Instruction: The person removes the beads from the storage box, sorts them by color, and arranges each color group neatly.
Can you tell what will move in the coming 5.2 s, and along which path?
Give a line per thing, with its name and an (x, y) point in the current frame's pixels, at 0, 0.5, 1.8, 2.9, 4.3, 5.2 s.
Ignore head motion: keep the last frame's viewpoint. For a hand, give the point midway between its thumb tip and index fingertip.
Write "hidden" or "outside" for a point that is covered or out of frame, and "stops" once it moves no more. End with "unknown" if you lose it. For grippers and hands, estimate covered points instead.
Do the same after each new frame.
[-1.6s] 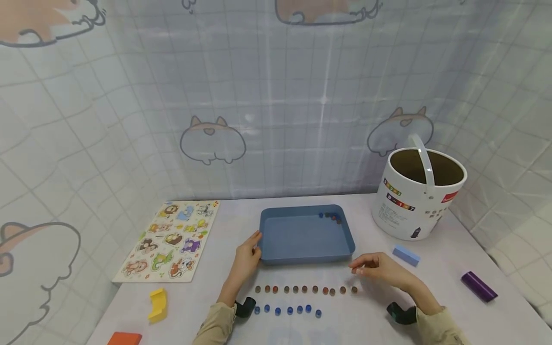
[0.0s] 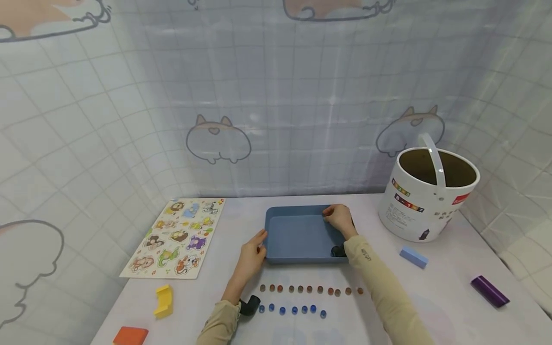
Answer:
right hand: (318, 217) (317, 210) (326, 309) (331, 220) (288, 219) (328, 214)

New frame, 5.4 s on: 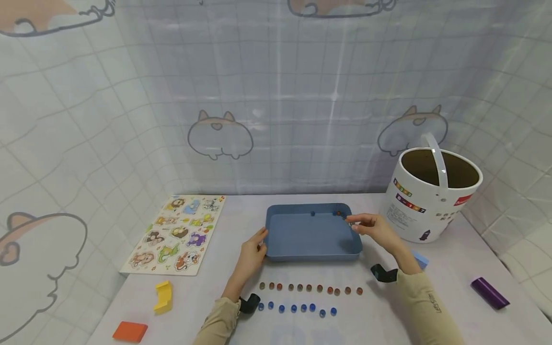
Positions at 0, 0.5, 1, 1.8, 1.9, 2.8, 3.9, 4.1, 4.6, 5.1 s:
brown glass bead: (348, 222) (367, 268) (369, 289) stops
blue glass bead: hidden hidden hidden hidden hidden hidden (319, 207) (327, 202) (342, 219) (344, 274)
right hand: (343, 225) (363, 271) (361, 293) (361, 262) (358, 247) (308, 208) (313, 208) (321, 200) (336, 219) (340, 275)

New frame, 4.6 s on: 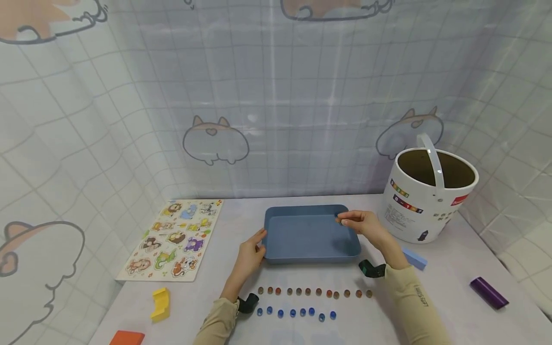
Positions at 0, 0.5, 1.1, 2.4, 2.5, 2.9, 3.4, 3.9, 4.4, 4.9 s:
blue glass bead: (340, 220) (342, 276) (346, 317) stops
right hand: (334, 221) (338, 278) (336, 321) (318, 209) (315, 211) (313, 212) (304, 207) (289, 214) (271, 220) (262, 224)

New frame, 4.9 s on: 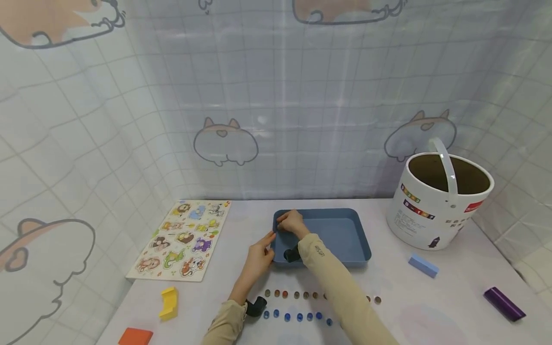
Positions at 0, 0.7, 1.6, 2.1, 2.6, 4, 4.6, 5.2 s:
blue glass bead: hidden (283, 218) (347, 247) (366, 295) (367, 323) (366, 330) stops
right hand: (270, 226) (275, 219) (341, 249) (361, 300) (362, 330) (313, 219) (280, 215) (273, 225)

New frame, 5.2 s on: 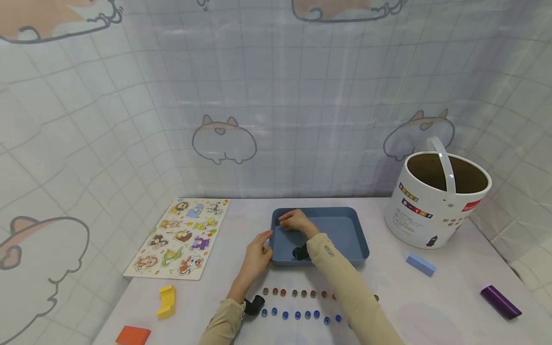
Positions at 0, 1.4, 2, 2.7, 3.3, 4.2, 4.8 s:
red glass bead: hidden (315, 210) (359, 237) (388, 278) (385, 299) stops
right hand: (272, 223) (308, 210) (353, 240) (383, 284) (381, 304) (366, 240) (319, 211)

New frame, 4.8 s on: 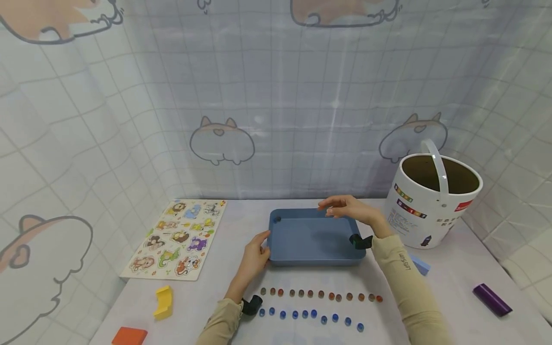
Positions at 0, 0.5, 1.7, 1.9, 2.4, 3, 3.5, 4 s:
blue glass bead: hidden hidden hidden hidden (288, 218) (333, 222) (355, 252) (366, 302)
right hand: (316, 211) (289, 211) (266, 225) (265, 227) (280, 216) (326, 221) (350, 253) (361, 304)

